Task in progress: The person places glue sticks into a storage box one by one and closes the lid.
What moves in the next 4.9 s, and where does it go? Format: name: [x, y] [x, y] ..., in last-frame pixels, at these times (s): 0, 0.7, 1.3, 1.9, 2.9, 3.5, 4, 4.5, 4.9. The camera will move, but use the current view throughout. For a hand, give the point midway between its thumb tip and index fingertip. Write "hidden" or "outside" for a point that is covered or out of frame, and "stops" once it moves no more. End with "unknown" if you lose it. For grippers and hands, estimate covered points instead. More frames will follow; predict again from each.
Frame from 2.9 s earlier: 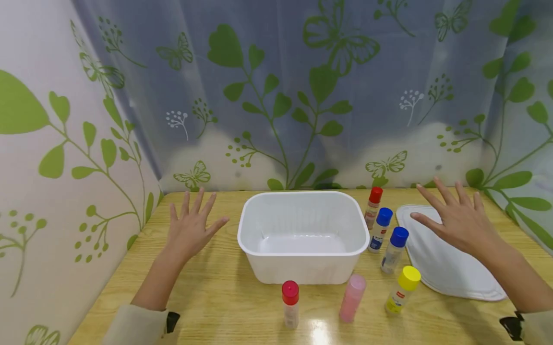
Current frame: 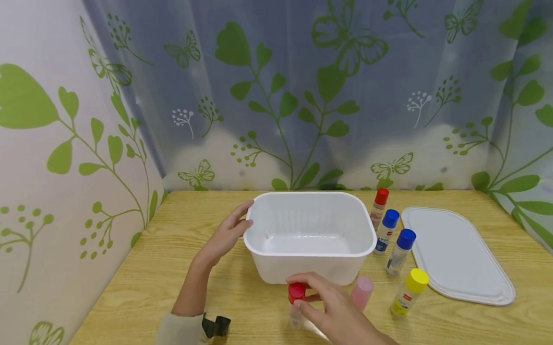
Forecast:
clear glue stick with red cap: [296, 304] [292, 301] [278, 274] [277, 226] [286, 223] [279, 218] [285, 233] [282, 241] [275, 244]
right hand: [288, 285] [285, 279] [274, 249] [276, 202] [284, 205] [275, 200] [282, 219] [279, 231] [272, 238]

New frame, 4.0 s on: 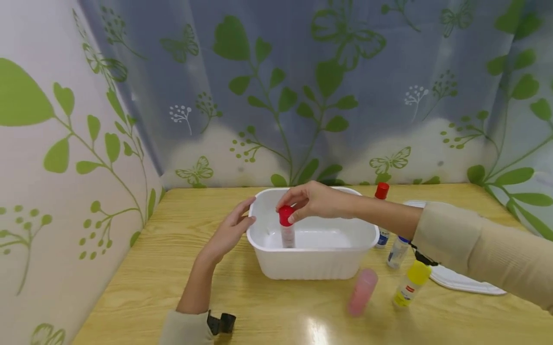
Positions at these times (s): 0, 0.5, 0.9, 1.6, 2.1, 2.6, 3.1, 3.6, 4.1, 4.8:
clear glue stick with red cap: [287, 228] [284, 236] [277, 239] [271, 242] stops
pink glue stick: [362, 292] [362, 292] [362, 292] [362, 292] [362, 292] [362, 292] [362, 292] [362, 291] [361, 293] [360, 278]
right hand: [283, 213] [280, 226] [273, 233] [269, 237] [282, 223] [330, 230] [358, 258] [360, 271] [360, 273] [358, 257]

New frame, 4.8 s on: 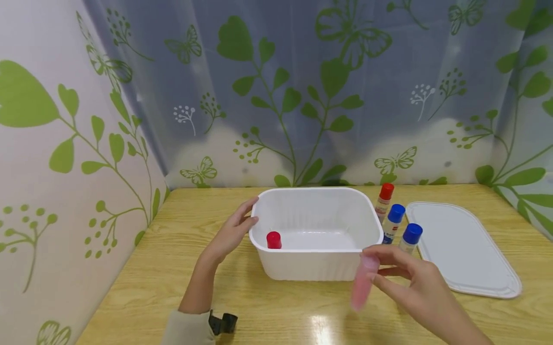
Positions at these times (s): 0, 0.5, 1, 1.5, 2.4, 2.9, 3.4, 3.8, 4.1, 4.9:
pink glue stick: [364, 282] [356, 260] [346, 230] [323, 206] [302, 224] [297, 230] [295, 237] [295, 239] stops
right hand: [362, 260] [356, 238] [347, 206] [325, 182] [299, 203] [293, 215] [292, 226] [291, 233] stops

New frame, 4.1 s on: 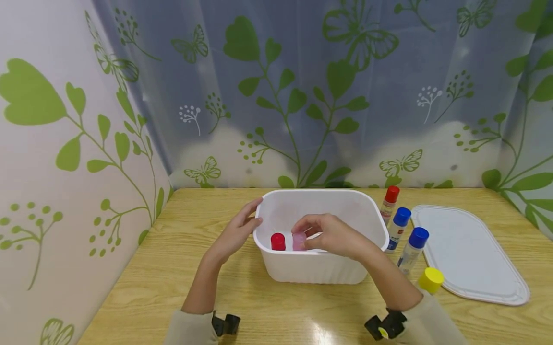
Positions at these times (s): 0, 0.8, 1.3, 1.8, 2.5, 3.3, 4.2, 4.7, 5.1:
glue stick with yellow cap: [429, 281] [429, 281] [429, 281] [429, 281] [429, 281] [433, 296] [427, 278] [422, 249] [405, 228]
right hand: [296, 236] [294, 236] [295, 231] [334, 222] [424, 250] [418, 266] [415, 248] [413, 217] [399, 191]

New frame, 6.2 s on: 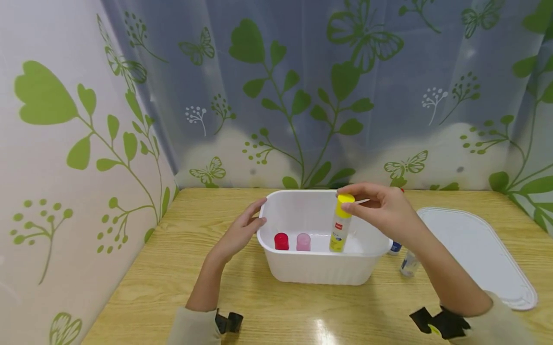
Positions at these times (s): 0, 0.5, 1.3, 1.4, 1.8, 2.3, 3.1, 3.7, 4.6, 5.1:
glue stick with yellow cap: [341, 223] [332, 233] [327, 241] stops
clear glue stick with blue cap: [410, 265] [410, 265] [410, 265] [410, 265] [410, 265] [410, 265] [410, 265] [410, 265] [419, 252] [421, 241]
right hand: [338, 199] [327, 216] [320, 234] [320, 235] [321, 236] [321, 239] [333, 228] [404, 216] [411, 230] [416, 219]

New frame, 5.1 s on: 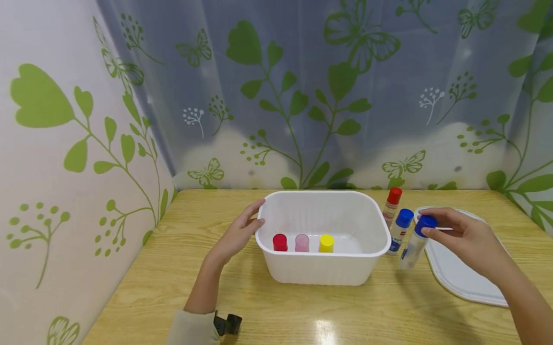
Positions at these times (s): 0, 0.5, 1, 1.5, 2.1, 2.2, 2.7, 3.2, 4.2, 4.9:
clear glue stick with blue cap: [416, 242] [422, 217] [409, 198] [378, 194] [340, 195] [335, 196] [315, 207] [304, 217] [301, 225] [301, 227]
right hand: [414, 219] [421, 194] [409, 172] [378, 170] [338, 172] [332, 174] [310, 188] [299, 202] [297, 219] [297, 224]

